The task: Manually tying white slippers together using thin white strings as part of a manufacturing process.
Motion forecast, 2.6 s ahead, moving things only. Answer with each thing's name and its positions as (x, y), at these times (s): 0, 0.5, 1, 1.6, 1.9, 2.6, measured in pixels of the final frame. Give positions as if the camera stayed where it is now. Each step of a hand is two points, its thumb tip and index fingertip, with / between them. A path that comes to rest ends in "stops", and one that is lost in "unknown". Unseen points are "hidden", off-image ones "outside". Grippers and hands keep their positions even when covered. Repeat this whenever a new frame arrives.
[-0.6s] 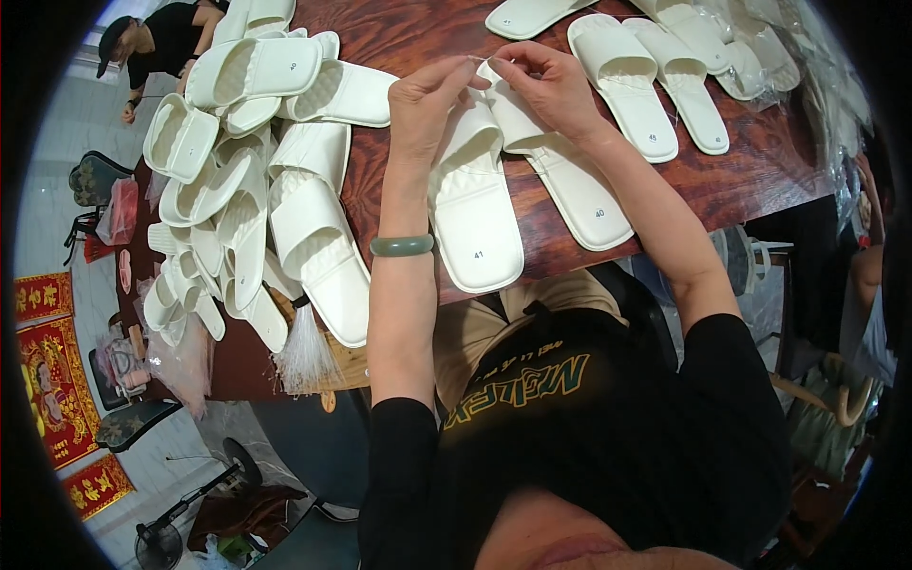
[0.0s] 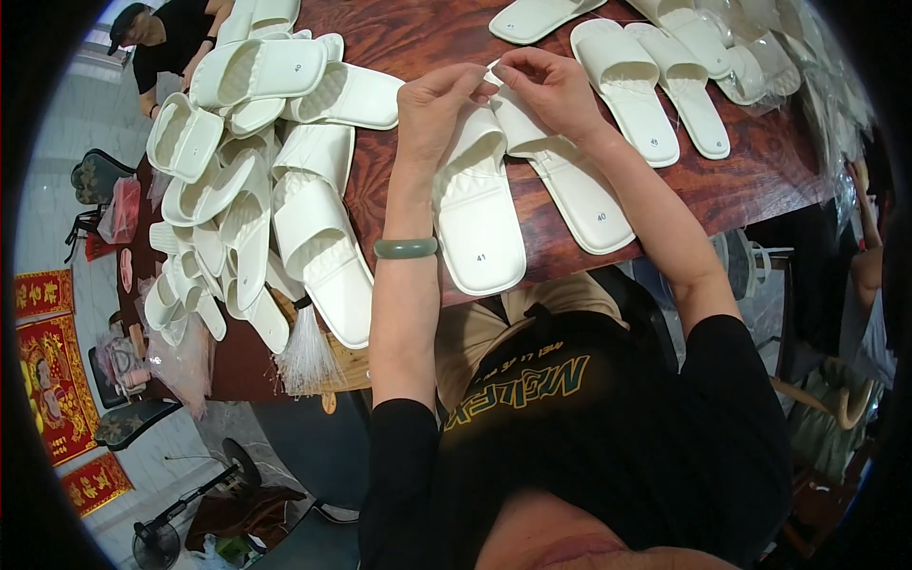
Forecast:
thin white string: (490, 68) (489, 67) (487, 70) (494, 65) (482, 68) (466, 71)
left hand: (474, 73)/(483, 68) (476, 74)/(486, 66) (474, 73)/(483, 65) (472, 73)/(485, 68) (469, 74)/(481, 68) (447, 75)/(455, 70)
right hand: (500, 71)/(496, 66) (501, 67)/(499, 62) (499, 74)/(496, 69) (506, 69)/(504, 68) (495, 73)/(489, 75) (479, 78)/(482, 76)

